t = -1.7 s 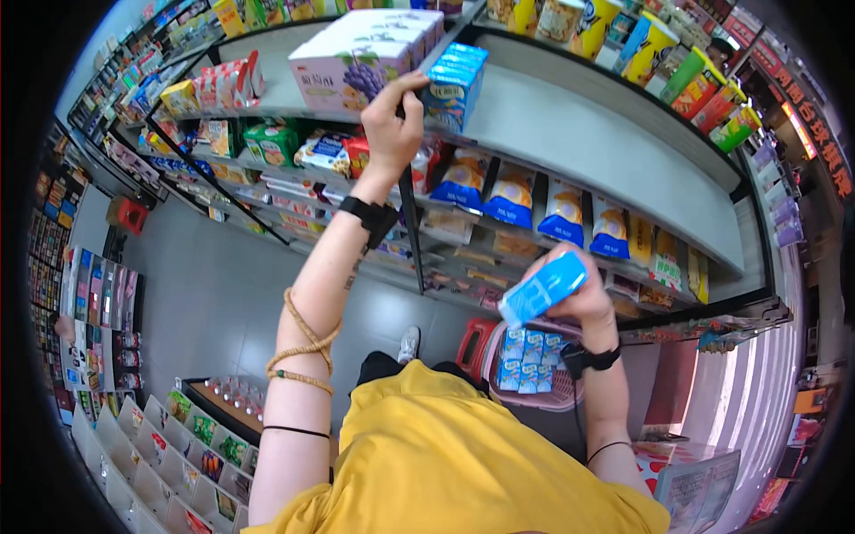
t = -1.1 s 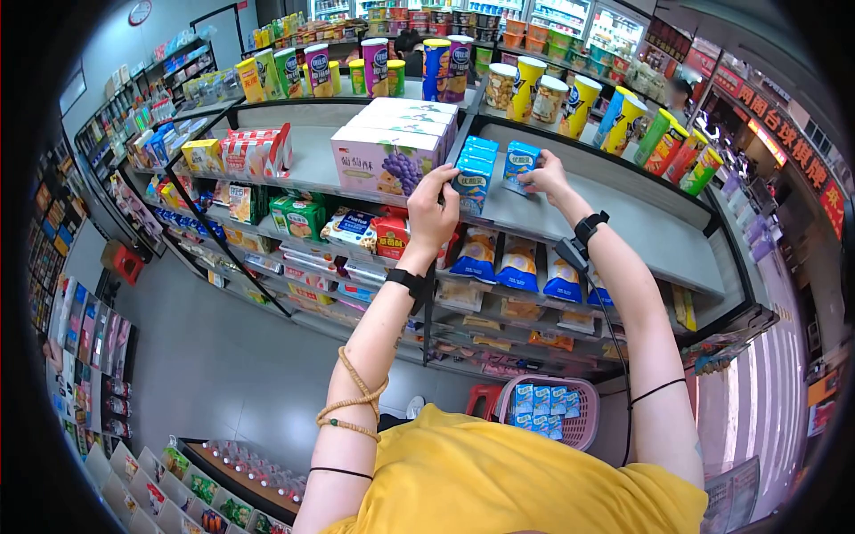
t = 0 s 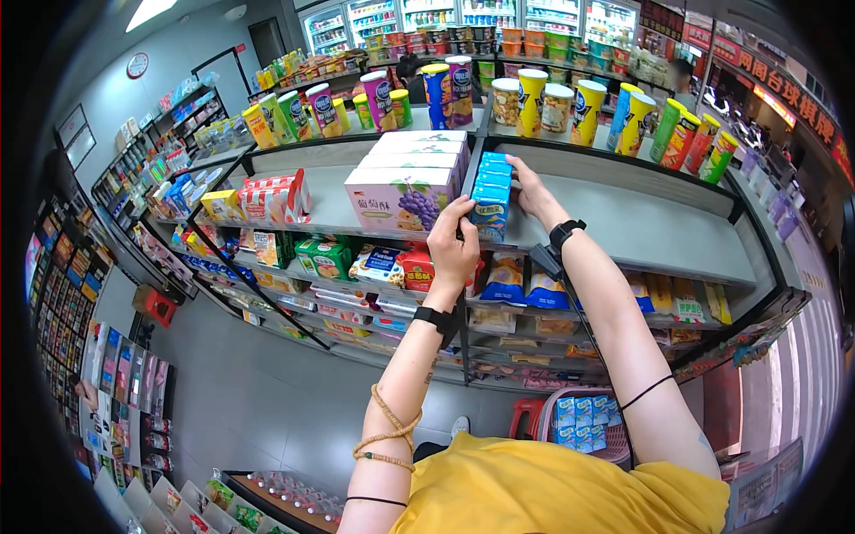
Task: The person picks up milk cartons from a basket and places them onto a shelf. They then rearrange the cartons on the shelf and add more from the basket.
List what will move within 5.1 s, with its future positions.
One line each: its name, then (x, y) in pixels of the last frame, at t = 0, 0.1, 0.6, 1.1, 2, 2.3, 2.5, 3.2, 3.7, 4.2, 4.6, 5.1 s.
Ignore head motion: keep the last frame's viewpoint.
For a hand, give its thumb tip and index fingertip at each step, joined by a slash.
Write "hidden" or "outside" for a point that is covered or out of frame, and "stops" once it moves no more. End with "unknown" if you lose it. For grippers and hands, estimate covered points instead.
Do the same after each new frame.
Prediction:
right hand: (507, 155)/(498, 160) (507, 158)/(499, 162) (511, 152)/(499, 162) (511, 156)/(500, 165) (510, 156)/(499, 166) (510, 156)/(498, 167) (516, 155)/(501, 168) (551, 419)/(551, 418) (571, 447)/(572, 443) (567, 446)/(568, 442) (570, 443)/(577, 437) (564, 443)/(576, 437)

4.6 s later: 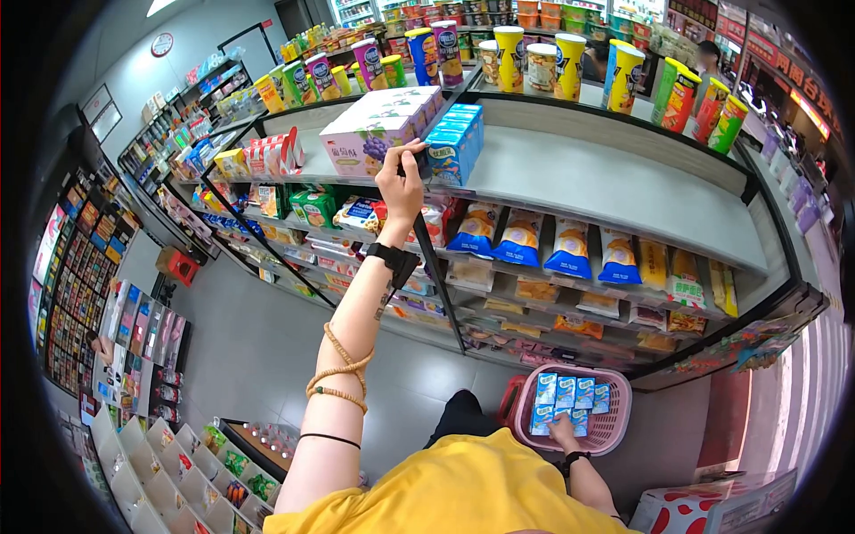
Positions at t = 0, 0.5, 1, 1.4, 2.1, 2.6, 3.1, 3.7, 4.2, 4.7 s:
blue milk carton: (601, 398) (601, 398) (601, 398) (601, 398) (602, 394) (601, 395) (600, 393) (590, 389) (526, 369) (468, 125)
right hand: (547, 424)/(556, 419) (540, 422)/(555, 419) (542, 420)/(555, 418) (551, 432)/(554, 429) (586, 400)/(601, 395) (579, 400)/(591, 396) (580, 400)/(586, 396) (584, 401)/(596, 395) (539, 381)/(535, 359) (476, 144)/(486, 122)

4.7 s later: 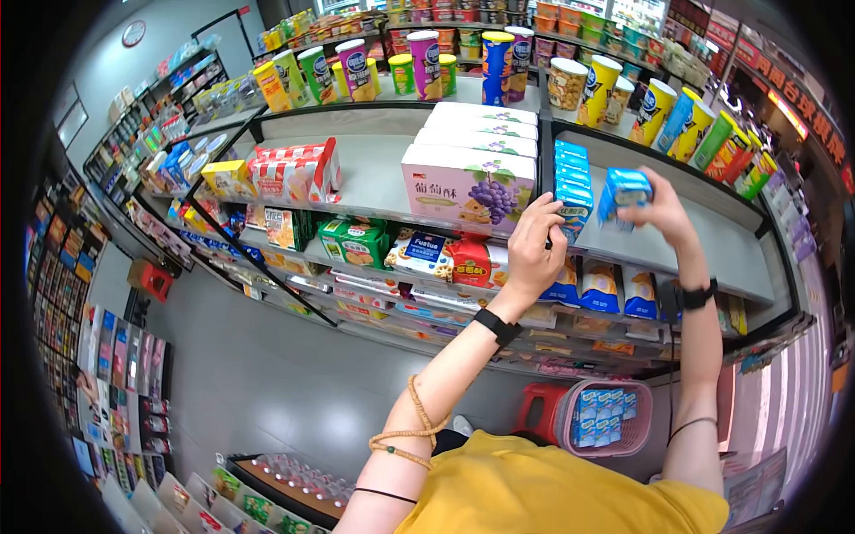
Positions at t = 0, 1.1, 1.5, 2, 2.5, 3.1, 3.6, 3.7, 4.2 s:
blue milk carton: (624, 196) (568, 134) stops
right hand: (621, 215)/(627, 189) (573, 129)/(568, 141) (572, 132)/(565, 144) (572, 134)/(566, 150) (578, 132)/(565, 150) (635, 291)/(628, 292) (577, 455)/(579, 453) (576, 464)/(577, 463) (601, 468)/(601, 465)

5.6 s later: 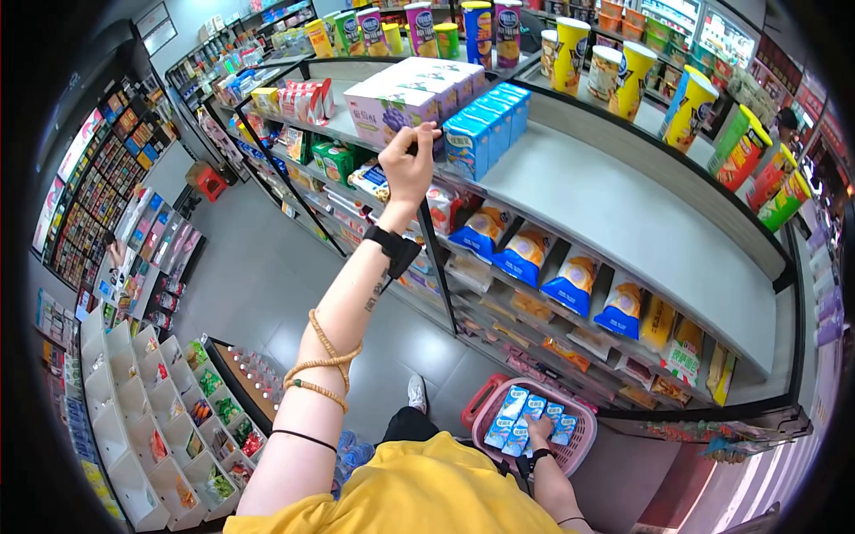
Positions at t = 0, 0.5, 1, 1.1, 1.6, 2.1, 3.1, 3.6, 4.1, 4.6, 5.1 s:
blue milk carton: (552, 417) (548, 415) (526, 324) (542, 252) (571, 130) (547, 111) (525, 87) stops
right hand: (523, 415)/(536, 419) (529, 415)/(546, 417) (530, 346)/(555, 321) (537, 273)/(566, 239) (562, 137)/(580, 121) (543, 105)/(558, 117) (521, 85)/(524, 99) (527, 83)/(542, 85) (216, 336)/(125, 346) (365, 466)/(318, 471) (516, 447)/(527, 444)

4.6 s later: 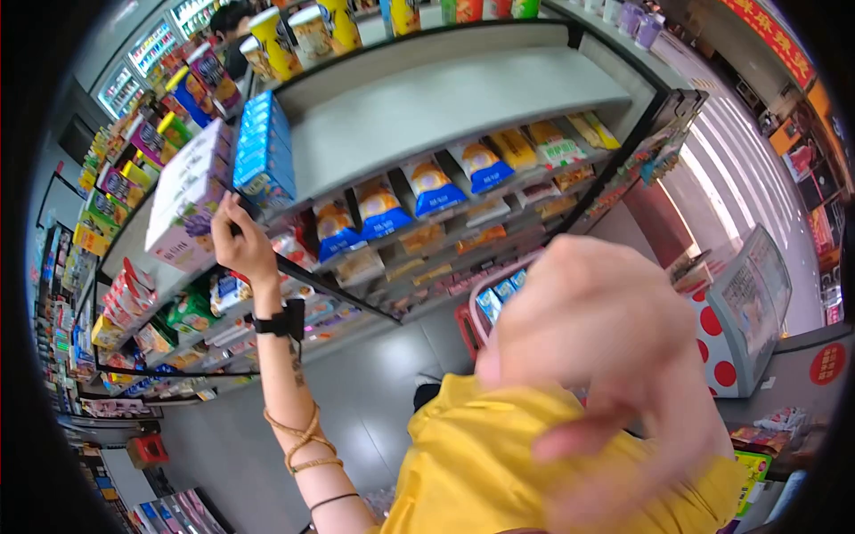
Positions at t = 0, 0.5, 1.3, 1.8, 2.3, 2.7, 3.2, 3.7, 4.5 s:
blue milk carton: (505, 297) (505, 297) (505, 294) (495, 288) (352, 159) (311, 121) (297, 99) (298, 100) hidden
left hand: (230, 204)/(232, 196) (237, 201)/(241, 199) (233, 202)/(238, 202) (231, 203)/(238, 211) (230, 206)/(237, 212) (231, 208)/(237, 210) (231, 206)/(239, 214) (232, 205)/(239, 217) (234, 202)/(239, 202)
right hand: (507, 416)/(504, 449) (532, 326)/(535, 315) (485, 316)/(499, 293) (493, 300)/(498, 283) (347, 202)/(341, 120) (305, 140)/(314, 102) (296, 114)/(306, 83) (298, 113)/(306, 91) (512, 339)/(515, 339)

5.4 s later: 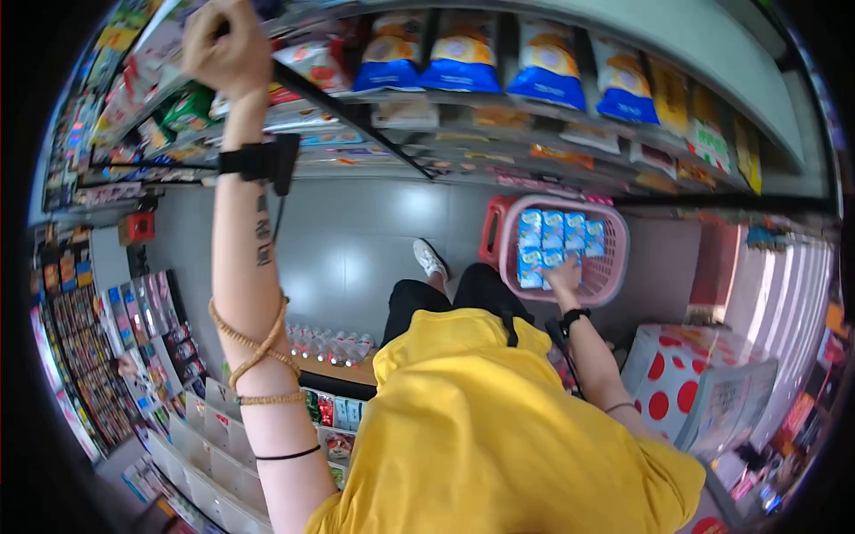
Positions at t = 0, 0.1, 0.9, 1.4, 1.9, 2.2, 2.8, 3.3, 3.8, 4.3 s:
blue milk carton: (572, 267) (570, 266) (572, 271) (487, 210) outside outside outside outside outside hidden
left hand: outside outside/(238, 4) outside/(227, 5) outside/(226, 10) outside/(218, 11) outside/(218, 12) outside/(223, 8) outside/(223, 10) outside/(216, 4) outside
right hand: (540, 270)/(573, 254) (540, 269)/(566, 258) (550, 271)/(568, 262) (513, 219)/(532, 191) outside outside outside outside (483, 250)/(477, 243) (551, 291)/(557, 283)

